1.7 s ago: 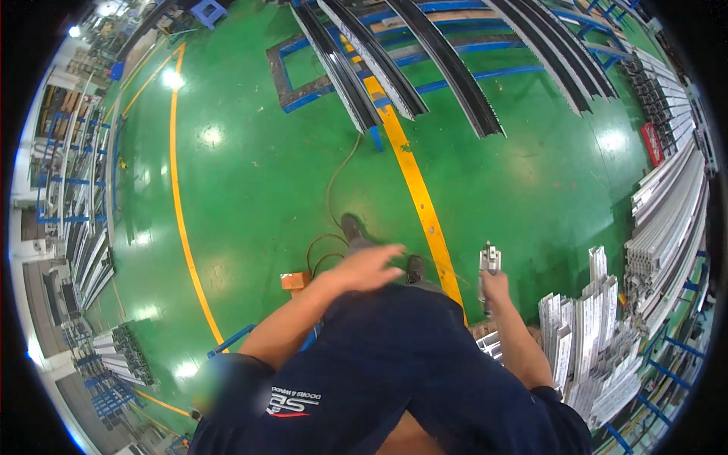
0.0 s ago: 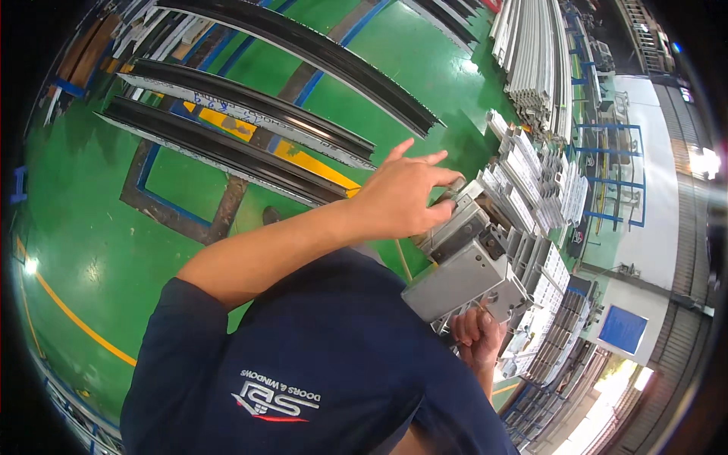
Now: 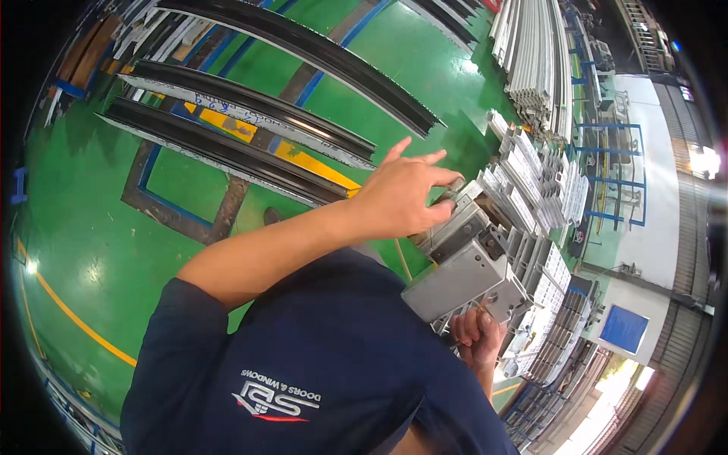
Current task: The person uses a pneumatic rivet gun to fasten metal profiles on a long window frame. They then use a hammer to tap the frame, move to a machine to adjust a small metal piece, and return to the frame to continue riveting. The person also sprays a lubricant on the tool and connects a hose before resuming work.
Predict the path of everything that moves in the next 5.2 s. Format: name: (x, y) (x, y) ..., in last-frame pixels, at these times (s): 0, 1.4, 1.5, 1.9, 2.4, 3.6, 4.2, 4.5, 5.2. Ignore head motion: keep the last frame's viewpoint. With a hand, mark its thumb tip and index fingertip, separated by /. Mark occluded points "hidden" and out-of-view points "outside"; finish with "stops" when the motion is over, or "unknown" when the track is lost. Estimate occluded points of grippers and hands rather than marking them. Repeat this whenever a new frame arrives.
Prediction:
silver pneumatic rivet gun: (464, 267) (388, 246) (386, 245) (384, 242) (383, 239) (357, 218) (352, 216) (349, 225) (356, 234)
black metal profile with white printed film: (210, 148) (227, 172) (226, 171) (226, 171) (227, 172) (197, 163) (195, 168) (196, 167) (220, 198)
left hand: (444, 205)/(453, 181) (215, 185)/(231, 141) (215, 185)/(232, 141) (217, 185)/(232, 141) (216, 186)/(232, 142) (199, 181)/(204, 139) (193, 189)/(202, 143) (195, 188)/(203, 142) (194, 175)/(206, 148)
right hand: (488, 313)/(480, 311) (410, 276)/(418, 263) (409, 275)/(416, 263) (407, 272)/(415, 260) (404, 269)/(413, 258) (377, 250)/(385, 238) (372, 250)/(380, 236) (365, 259)/(376, 244) (383, 253)/(390, 240)

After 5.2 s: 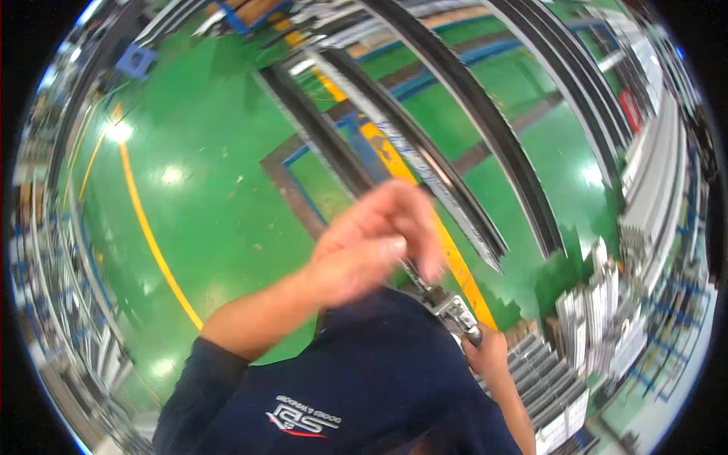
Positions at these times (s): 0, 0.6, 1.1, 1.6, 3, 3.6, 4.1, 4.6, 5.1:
silver pneumatic rivet gun: (452, 313) (465, 321) (476, 328) (482, 337) (462, 335) (456, 338) (456, 336) (457, 333) (464, 339)
black metal profile with white printed film: (332, 154) (332, 154) (332, 154) (371, 285) (367, 296) (360, 280) (363, 285) (366, 287) (376, 272)
left hand: (399, 241)/(413, 217) outside (373, 264)/(396, 257) (375, 261)/(398, 259) (373, 288)/(386, 280) (352, 271)/(371, 264) (359, 278)/(377, 273) (362, 284)/(379, 277) (363, 269)/(389, 266)
right hand: (465, 340)/(475, 331) (489, 335)/(494, 327) (488, 342)/(492, 333) (510, 330)/(513, 329) (484, 332)/(487, 329) (484, 335)/(482, 323) (480, 335)/(479, 329) (479, 333)/(478, 327) (493, 335)/(496, 328)

